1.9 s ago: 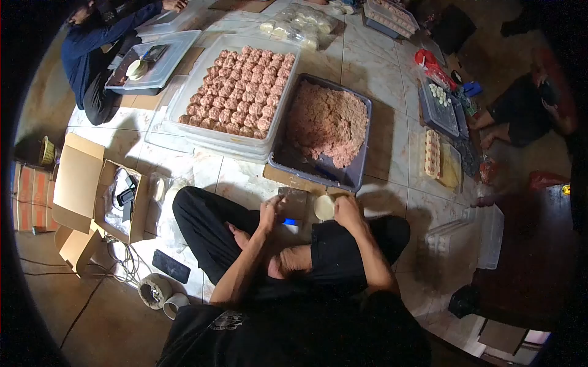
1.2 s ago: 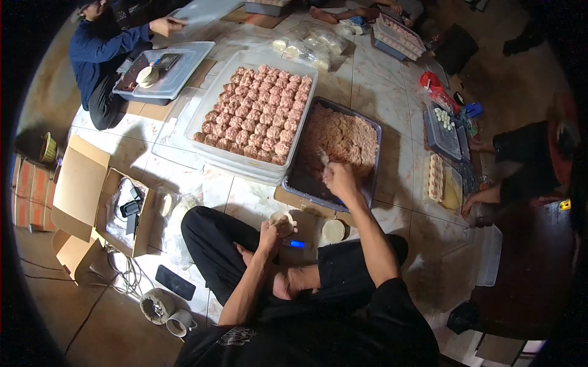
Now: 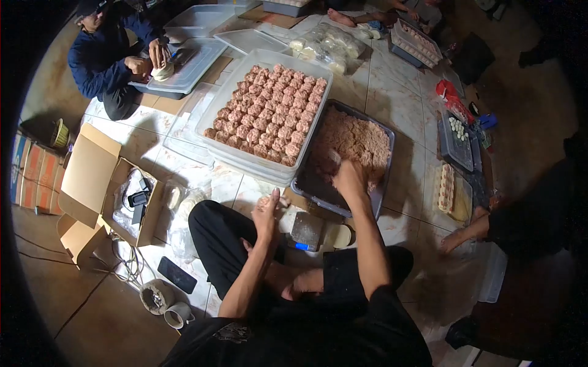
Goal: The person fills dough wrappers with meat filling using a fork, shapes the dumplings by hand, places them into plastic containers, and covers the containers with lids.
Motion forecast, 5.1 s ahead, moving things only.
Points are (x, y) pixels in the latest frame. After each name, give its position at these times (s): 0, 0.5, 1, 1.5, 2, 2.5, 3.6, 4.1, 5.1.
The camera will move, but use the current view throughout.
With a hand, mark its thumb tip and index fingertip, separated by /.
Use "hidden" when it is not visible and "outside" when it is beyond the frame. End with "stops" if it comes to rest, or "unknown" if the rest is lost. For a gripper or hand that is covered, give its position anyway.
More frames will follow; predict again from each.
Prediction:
metal fork with blue handle: (336, 160) (325, 189) (310, 224) (307, 230) (327, 199) (334, 237) (352, 227) (330, 241) (343, 226)
dumpling wrapper with meat filling: (273, 204) (267, 212) (294, 215) (289, 220) (302, 225) (314, 231) (296, 221) (313, 225) (317, 217)
left hand: (275, 193)/(277, 201) (255, 200)/(274, 198) (263, 197)/(300, 203) (259, 200)/(293, 205) (312, 226)/(312, 216) (324, 233)/(319, 221) (321, 233)/(309, 216) (324, 229)/(316, 224) (320, 223)/(318, 203)
right hand: (338, 171)/(339, 174) (323, 152)/(325, 148) (316, 229)/(321, 233) (314, 234)/(321, 239) (320, 219)/(323, 224) (329, 236)/(328, 228) (355, 241)/(354, 242) (340, 243)/(343, 242) (352, 235)/(359, 243)

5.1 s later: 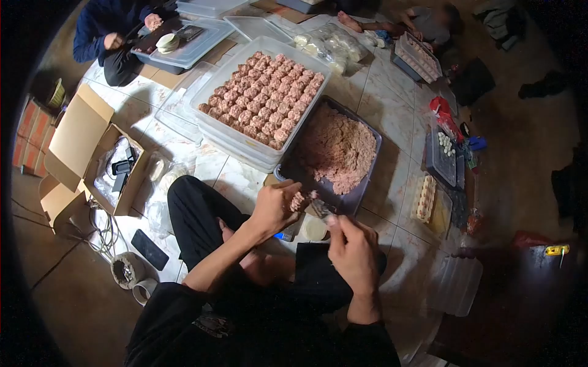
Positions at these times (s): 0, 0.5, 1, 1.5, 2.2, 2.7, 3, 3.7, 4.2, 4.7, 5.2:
metal fork with blue handle: (322, 210) (354, 160) (308, 213) (352, 199) (312, 223) (309, 224) (311, 225) (326, 180) (320, 161) (310, 167) (321, 170)
dumpling wrapper with meat filling: (297, 201) (268, 187) (286, 204) (291, 204) (289, 212) (284, 207) (284, 219) stops
dumpling wrapper with meat filling: hidden hidden hidden hidden hidden hidden (318, 227) (291, 194) (267, 187) (270, 180) (262, 175)
left hand: (300, 208)/(300, 188) (293, 198)/(273, 199) (295, 202)/(284, 198) (306, 207)/(292, 202) (303, 214)/(287, 213) (299, 215)/(289, 213) (285, 226)/(290, 208) (285, 190)/(288, 189) (260, 176)/(273, 176) (260, 170)/(276, 173) (269, 169)/(270, 177)
right hand: (330, 220)/(336, 230) (351, 165)/(354, 164) (311, 217)/(318, 217) (362, 206)/(364, 212) (319, 220)/(325, 219) (311, 232)/(314, 226) (319, 232)/(320, 232) (330, 186)/(332, 184) (324, 167)/(325, 168) (317, 172)/(318, 173) (323, 174)/(326, 175)

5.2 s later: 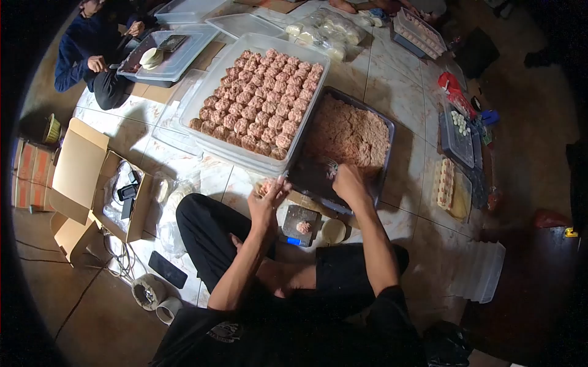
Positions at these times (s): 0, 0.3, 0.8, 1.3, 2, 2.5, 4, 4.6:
metal fork with blue handle: (333, 171) (326, 180) (312, 202) (306, 220) (308, 166) hidden (338, 253) (352, 228)
dumpling wrapper with meat filling: (267, 189) (252, 202) (297, 190) (289, 204) (253, 204) (283, 207) (307, 229) (293, 217)
left hand: (275, 180)/(278, 187) (242, 190)/(260, 189) (270, 177)/(302, 181) (258, 189)/(291, 188) (239, 193)/(260, 190) (258, 191)/(291, 190) (324, 232)/(317, 216) (330, 231)/(311, 217)
right hand: (335, 175)/(338, 175) (313, 163)/(319, 157) (317, 209)/(320, 211) (310, 223)/(315, 227) (315, 168)/(321, 168) (326, 223)/(331, 224) (334, 239)/(331, 235) (353, 240)/(350, 238)

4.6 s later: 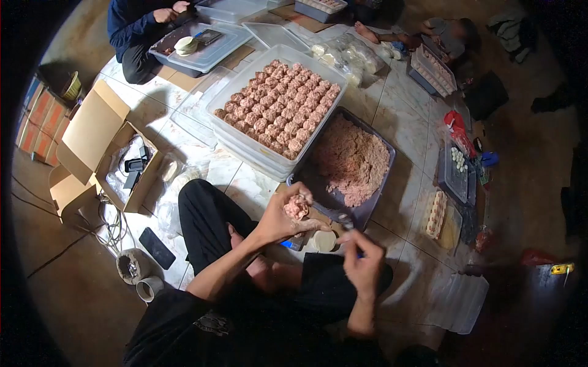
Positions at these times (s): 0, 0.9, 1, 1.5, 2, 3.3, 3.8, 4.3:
metal fork with blue handle: (347, 225) (323, 218) (329, 220) (329, 222) (329, 224) (335, 193) (339, 202) (339, 202)
dumpling wrapper with meat filling: (298, 231) (298, 231) (298, 231) (298, 231) (298, 231) (298, 231) (292, 144) (287, 56)
dumpling wrapper with meat filling: (296, 207) (309, 212) (308, 214) (305, 219) (308, 219) (275, 213) (284, 205) (294, 216)
left hand: (327, 225)/(312, 210) (326, 220)/(318, 206) (321, 221)/(316, 203) (313, 234)/(311, 224) (313, 225)/(311, 215) (292, 214)/(280, 210) (298, 211)/(283, 213) (291, 233)/(292, 228)
right hand: (345, 238)/(343, 236) (329, 228)/(333, 233) (334, 229)/(335, 232) (336, 229)/(345, 235) (333, 234)/(339, 240) (338, 199)/(339, 195) (309, 225)/(304, 214) (289, 57)/(282, 52)

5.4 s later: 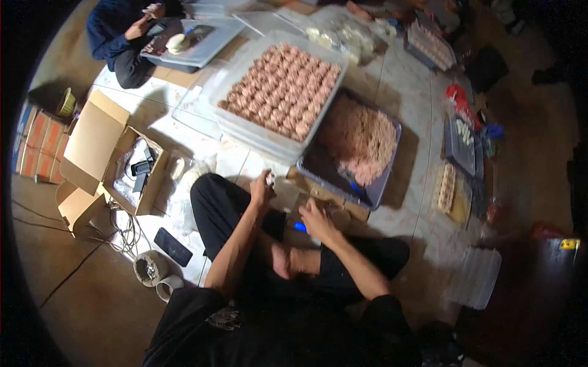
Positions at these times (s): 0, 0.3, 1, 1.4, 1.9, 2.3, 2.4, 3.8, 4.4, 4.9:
dumpling wrapper with meat filling: (303, 209) (315, 103) (272, 42) (274, 42) hidden hidden hidden hidden hidden hidden
clear plastic lid: (194, 106) (194, 106) (194, 106) (210, 101) (206, 102) (207, 104) (206, 104) (178, 80) (282, 74) (279, 86)
left hand: (269, 177)/(271, 172) (265, 170)/(272, 176) (199, 145)/(208, 150) (202, 129)/(198, 139) (191, 131)/(186, 136) (188, 134)/(182, 138) (188, 136)/(183, 139) (183, 149)/(174, 143) (241, 108)/(231, 123) (207, 128)/(216, 131)
right hand: (303, 219)/(301, 209) (311, 109)/(310, 97) (276, 37)/(273, 38) (277, 41)/(272, 39) (287, 80)/(287, 72) (327, 175)/(331, 165) (327, 185)/(332, 176) (234, 115)/(247, 104) (308, 104)/(316, 98) (320, 103)/(319, 100)

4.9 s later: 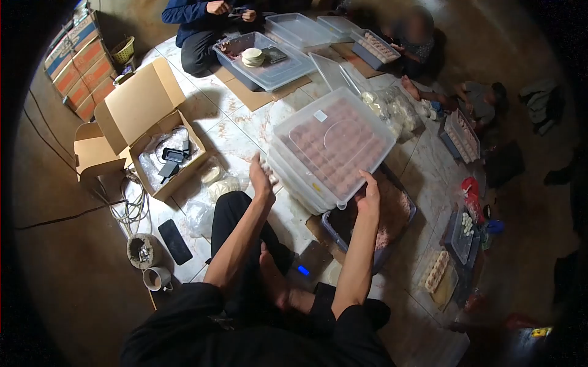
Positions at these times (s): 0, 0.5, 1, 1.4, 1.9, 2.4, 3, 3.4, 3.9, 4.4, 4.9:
clear plastic lid: (334, 144) (360, 166) (362, 184) (338, 173) (322, 158) (322, 158) hidden hidden hidden hidden hidden
clear container of dumplings: (333, 152) (354, 174) (356, 190) (335, 180) (320, 164) (320, 164) hidden hidden hidden hidden hidden
empty clear lidded container: (296, 188) (303, 147) (283, 118) (257, 86) (253, 83) (303, 111) (333, 144) stops
left hand: (261, 154)/(265, 159) (289, 170)/(279, 171) (242, 136)/(232, 138) (211, 122)/(213, 123) (195, 124)/(203, 121) (258, 140)/(254, 145) (293, 165)/(291, 168) (257, 126)/(255, 123) (284, 115)/(278, 112) (289, 113)/(278, 117) (290, 115)/(278, 115)
right hand: (363, 172)/(362, 169) (395, 203)/(390, 193) (390, 222)/(383, 213) (366, 199)/(367, 193) (352, 184)/(358, 187) (312, 175)/(315, 170) (311, 268)/(312, 268) (301, 272)/(302, 271) (297, 279)/(298, 277) (311, 281)/(309, 282) (337, 312)/(339, 315)

